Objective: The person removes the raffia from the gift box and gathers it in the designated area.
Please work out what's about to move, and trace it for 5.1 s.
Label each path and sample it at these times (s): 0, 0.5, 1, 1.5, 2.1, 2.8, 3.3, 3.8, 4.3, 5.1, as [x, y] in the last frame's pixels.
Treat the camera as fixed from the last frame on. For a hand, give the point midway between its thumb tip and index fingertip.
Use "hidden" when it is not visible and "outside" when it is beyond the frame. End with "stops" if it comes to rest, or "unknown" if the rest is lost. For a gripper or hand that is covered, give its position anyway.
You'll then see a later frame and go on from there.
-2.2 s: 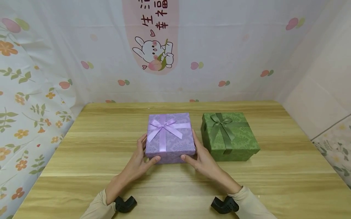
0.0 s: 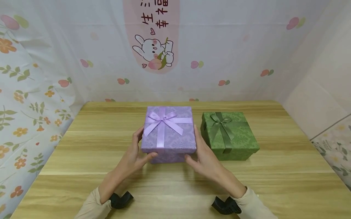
purple gift box lid with ribbon bow: [169, 129] [167, 129] [173, 129] [174, 131] [175, 134] [180, 127] [184, 129] [188, 129] [187, 130] [176, 120]
left hand: [153, 141] [151, 139] [150, 140] [152, 146] [153, 148] [147, 143] [154, 140] [157, 143] [160, 149] [155, 145]
right hand: [192, 140] [192, 142] [198, 140] [200, 140] [204, 139] [206, 133] [209, 141] [215, 138] [220, 128] [212, 132]

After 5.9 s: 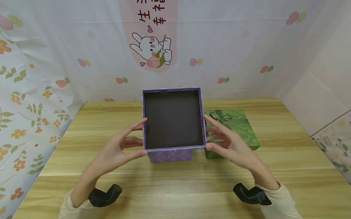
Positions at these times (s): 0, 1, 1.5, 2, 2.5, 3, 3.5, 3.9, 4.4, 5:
purple gift box lid with ribbon bow: [173, 119] [136, 124] [115, 135] [105, 141] [109, 145] [113, 149] [118, 147] stops
left hand: [147, 137] [103, 138] [81, 150] [73, 155] [81, 156] [87, 161] [93, 158] [95, 157] [96, 158] [97, 160]
right hand: [208, 132] [170, 133] [147, 142] [133, 149] [131, 154] [133, 159] [136, 157] [136, 158] [136, 163] [194, 131]

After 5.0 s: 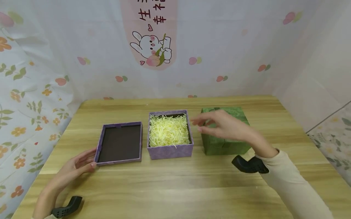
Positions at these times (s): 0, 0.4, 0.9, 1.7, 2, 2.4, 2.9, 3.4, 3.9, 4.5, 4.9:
left hand: [97, 157] [96, 156] [96, 155] [154, 129] [181, 129] [186, 133] [184, 134] [183, 136] [182, 134] [179, 135] [179, 136]
right hand: [195, 128] [187, 113] [184, 116] stops

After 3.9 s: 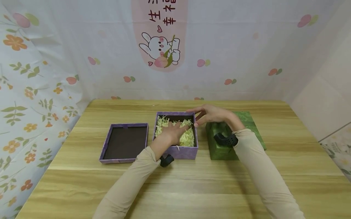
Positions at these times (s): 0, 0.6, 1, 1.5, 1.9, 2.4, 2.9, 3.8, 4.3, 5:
bunch of pale yellow raffia: [175, 134] [176, 135] [174, 136] [171, 133] [169, 130] [164, 127] [158, 125] [144, 133] [147, 149] [163, 173]
left hand: [187, 136] [185, 137] [184, 138] [184, 134] [184, 131] [177, 127] [172, 125] [164, 130] [162, 142] [175, 170]

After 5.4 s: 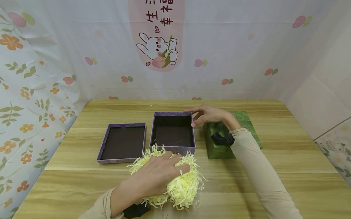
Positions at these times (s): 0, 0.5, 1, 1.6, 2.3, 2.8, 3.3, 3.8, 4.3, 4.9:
left hand: [177, 175] [179, 176] [182, 178] [187, 181] [194, 171] [223, 139] [223, 136] [217, 140] stops
right hand: [189, 119] [189, 119] [189, 118] [189, 119] [198, 104] [253, 118] [254, 138] [248, 143] stops

